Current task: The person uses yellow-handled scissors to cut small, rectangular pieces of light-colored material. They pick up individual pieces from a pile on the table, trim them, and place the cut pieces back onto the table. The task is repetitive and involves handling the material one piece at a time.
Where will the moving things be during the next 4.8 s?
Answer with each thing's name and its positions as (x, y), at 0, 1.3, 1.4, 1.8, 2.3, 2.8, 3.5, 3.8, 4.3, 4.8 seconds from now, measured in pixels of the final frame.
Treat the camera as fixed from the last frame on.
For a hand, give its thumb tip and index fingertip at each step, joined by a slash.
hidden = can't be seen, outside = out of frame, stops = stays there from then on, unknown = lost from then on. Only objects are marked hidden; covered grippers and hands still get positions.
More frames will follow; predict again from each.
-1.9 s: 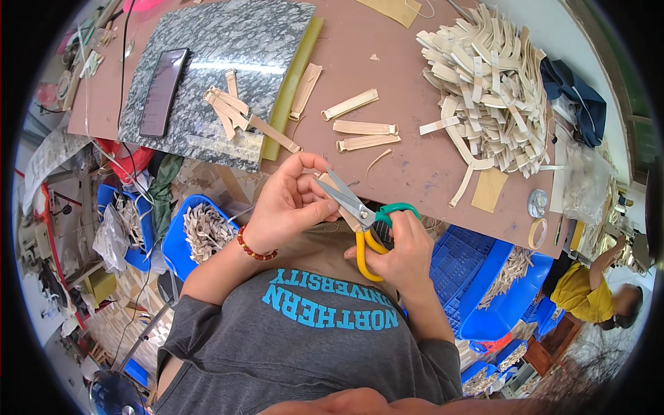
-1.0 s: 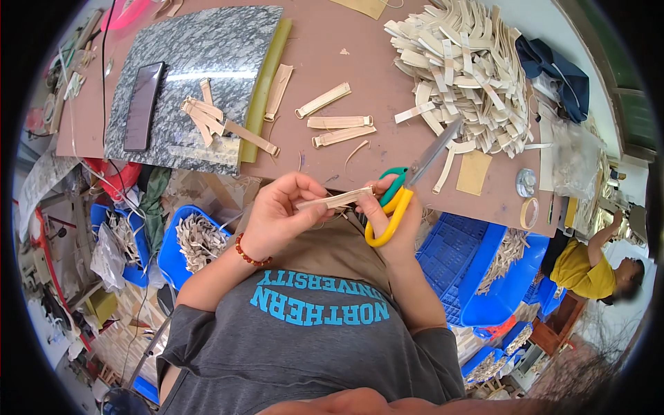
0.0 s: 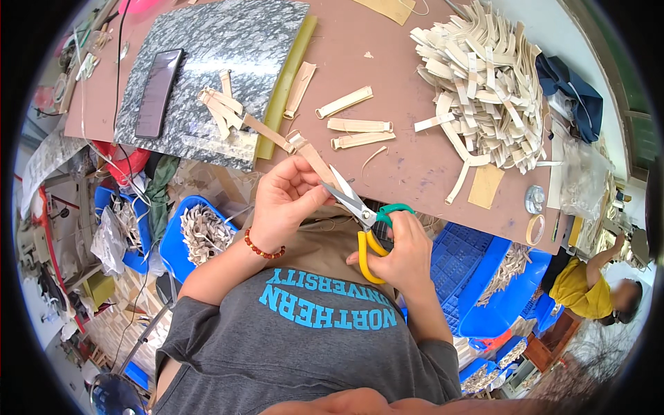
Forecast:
scissors with yellow and green handles: (368, 219) (364, 217) (363, 217) (364, 216) (362, 217) (363, 216) (364, 215) (365, 217) (399, 222) (392, 215)
beige strap with metal ring: (314, 161) (314, 165) (313, 165) (317, 176) (323, 188) (332, 199) (332, 199) (332, 200) (268, 163) (227, 112)
left hand: (325, 188)/(324, 168) (326, 195)/(327, 175) (325, 196)/(328, 174) (314, 179)/(316, 153) (314, 182)/(316, 155) (321, 191)/(324, 162) (317, 187)/(320, 163) (317, 190)/(319, 160) (252, 148)/(248, 116) (303, 107)/(314, 86)
right hand: (351, 256)/(389, 220) (346, 250)/(385, 223) (346, 249)/(384, 225) (354, 243)/(384, 226) (347, 247)/(381, 224) (350, 243)/(385, 226) (348, 242)/(387, 224) (349, 242)/(388, 226) (368, 237)/(403, 233) (374, 235)/(399, 232)

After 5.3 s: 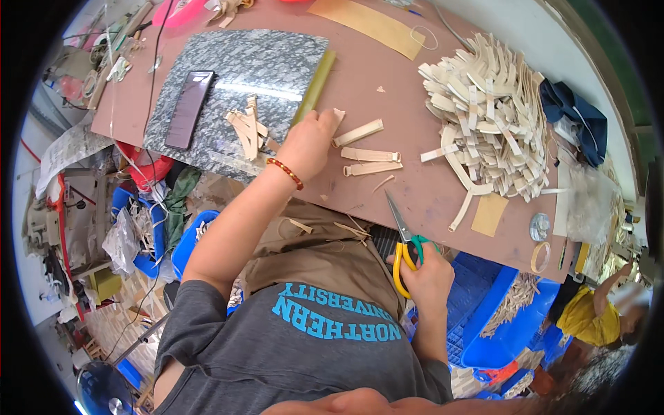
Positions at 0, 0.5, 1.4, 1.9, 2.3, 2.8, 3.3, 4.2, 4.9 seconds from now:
scissors with yellow and green handles: (405, 236) (380, 232) (376, 237) (375, 242) (374, 243) (374, 242) stops
wide beige strap with metal ring: (336, 118) (334, 138) (327, 188) (331, 190) (330, 191) (330, 193) (331, 202) (336, 213) (340, 219)
left hand: (321, 134)/(331, 121) (326, 132)/(331, 114) (339, 208)/(335, 174) (340, 213)/(339, 181) (339, 214)/(339, 174) (339, 215)/(338, 178) (325, 198)/(322, 177) (332, 208)/(328, 184) (339, 216)/(335, 187)
right hand: (395, 258)/(419, 252) (372, 252)/(401, 246) (358, 267)/(394, 240) (355, 272)/(392, 249) (352, 274)/(393, 249) (356, 269)/(391, 254) (357, 268)/(389, 250) stops

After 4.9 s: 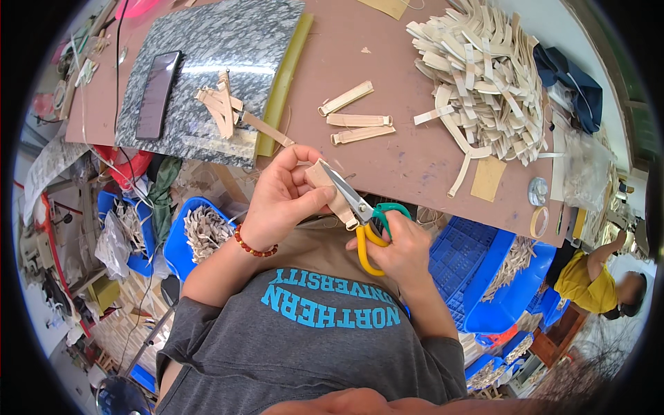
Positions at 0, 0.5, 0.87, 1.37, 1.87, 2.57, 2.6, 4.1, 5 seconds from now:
scissors with yellow and green handles: (364, 213) (395, 203) (424, 188) (391, 218) (380, 217) stops
wide beige strap with metal ring: (332, 195) (334, 182) (360, 217) (327, 165) (320, 162) (322, 164) (322, 164) (334, 179) (346, 200)
left hand: (329, 190)/(322, 159) (326, 179)/(323, 154) (353, 226)/(359, 212) (336, 183)/(337, 164) (330, 181)/(329, 161) (331, 181)/(328, 158) (332, 182)/(329, 160) (316, 172)/(320, 143) (330, 193)/(335, 163)
right hand: (350, 244)/(383, 226) (356, 235)/(378, 214) (377, 196)/(396, 183) (374, 250)/(408, 218) (366, 249)/(402, 220) (361, 248)/(400, 215) (360, 249)/(399, 215) (366, 241)/(399, 224) (364, 240)/(400, 224)

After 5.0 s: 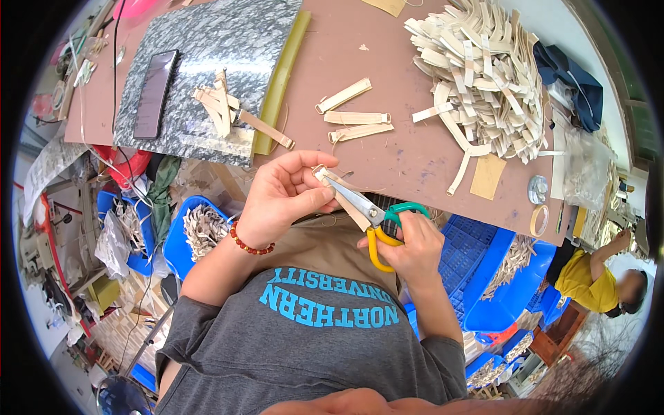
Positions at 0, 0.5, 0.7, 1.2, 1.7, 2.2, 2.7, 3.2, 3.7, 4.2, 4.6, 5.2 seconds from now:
scissors with yellow and green handles: (375, 216) (376, 214) (377, 213) (376, 212) (427, 222) (409, 194) (377, 223) (366, 221) (367, 227) stops
wide beige strap with metal ring: (343, 198) (343, 199) (344, 199) (348, 198) (214, 115) (217, 92) stops
cream strap with metal ring: (343, 94) (343, 94) (343, 94) (343, 94) (343, 94) (343, 94) (347, 84) (335, 152) (338, 160) (337, 161) (335, 160) (344, 169)
left hand: (327, 191)/(333, 161) (312, 167)/(316, 150) (313, 166)/(313, 148) (313, 166)/(311, 145) (180, 87)/(188, 76) (311, 110)/(316, 102) (335, 96)/(335, 84) (343, 173)/(341, 152) (344, 181)/(336, 153) (342, 182)/(333, 151) (337, 170)/(330, 148) (341, 176)/(335, 155)
right hand: (363, 239)/(399, 223) (361, 237)/(401, 218) (366, 233)/(402, 216) (361, 234)/(397, 219) (391, 232)/(417, 218) (396, 216)/(417, 207) (363, 250)/(383, 229) (386, 260)/(344, 236) (382, 269)/(346, 242) (375, 271)/(351, 250) (377, 270)/(351, 252) (380, 266)/(353, 253)

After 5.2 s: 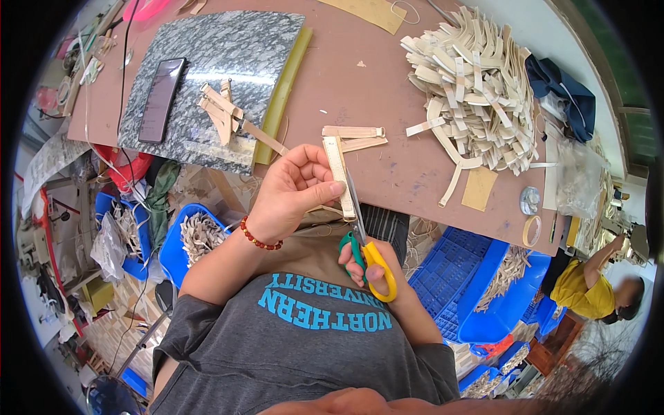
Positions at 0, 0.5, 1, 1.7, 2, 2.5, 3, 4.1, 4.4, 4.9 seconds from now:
scissors with yellow and green handles: (362, 237) (359, 235) (363, 237) (363, 236) (395, 209) (415, 199) (421, 206) (374, 229) stops
cream strap with metal ring: (339, 178) (341, 184) (343, 192) (347, 201) (344, 201) (335, 216) (336, 197) (321, 184) (322, 184) (325, 189)
left hand: (336, 185)/(332, 166) (331, 176)/(328, 163) (335, 183)/(334, 167) (342, 193)/(341, 169) (339, 205)/(343, 188) (322, 217)/(312, 221) (343, 212)/(350, 189) (328, 202)/(327, 170) stops
right hand: (372, 271)/(347, 261) (366, 267)/(345, 260) (367, 266)/(347, 262) (364, 262)/(348, 262) (389, 238)/(365, 232) (372, 227)/(379, 215) (368, 216)/(380, 208) (359, 256)/(395, 233) (359, 257)/(395, 234) (357, 250)/(393, 232)

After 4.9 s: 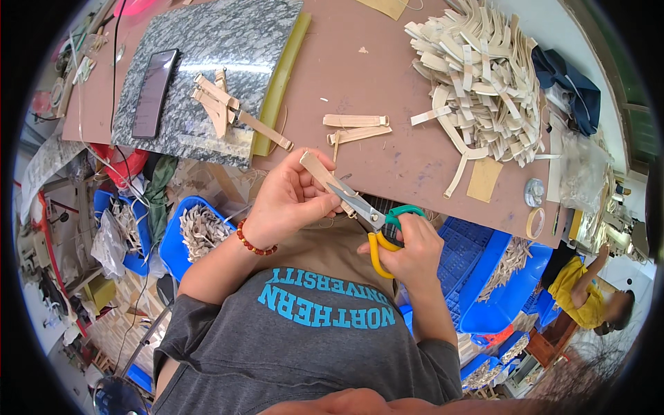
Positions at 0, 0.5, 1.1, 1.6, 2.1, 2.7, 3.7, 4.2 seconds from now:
scissors with yellow and green handles: (376, 220) (373, 220) (375, 222) (372, 221) (372, 219) (372, 218) (370, 212) (406, 202)
cream strap with metal ring: (327, 182) (327, 186) (331, 173) (339, 188) (346, 201) (347, 205) (343, 204) (316, 199)
left hand: (335, 198)/(331, 165) (322, 182)/(319, 155) (319, 174)/(311, 156) (326, 189)/(319, 164) (338, 201)/(334, 176) (338, 200)/(334, 173) (332, 194)/(331, 166) (317, 192)/(323, 181)
right hand: (360, 243)/(398, 225) (357, 243)/(395, 228) (359, 252)/(394, 231) (355, 250)/(391, 221) (352, 246)/(392, 218) (352, 241)/(393, 230) (348, 241)/(388, 233) (377, 223)/(389, 213)

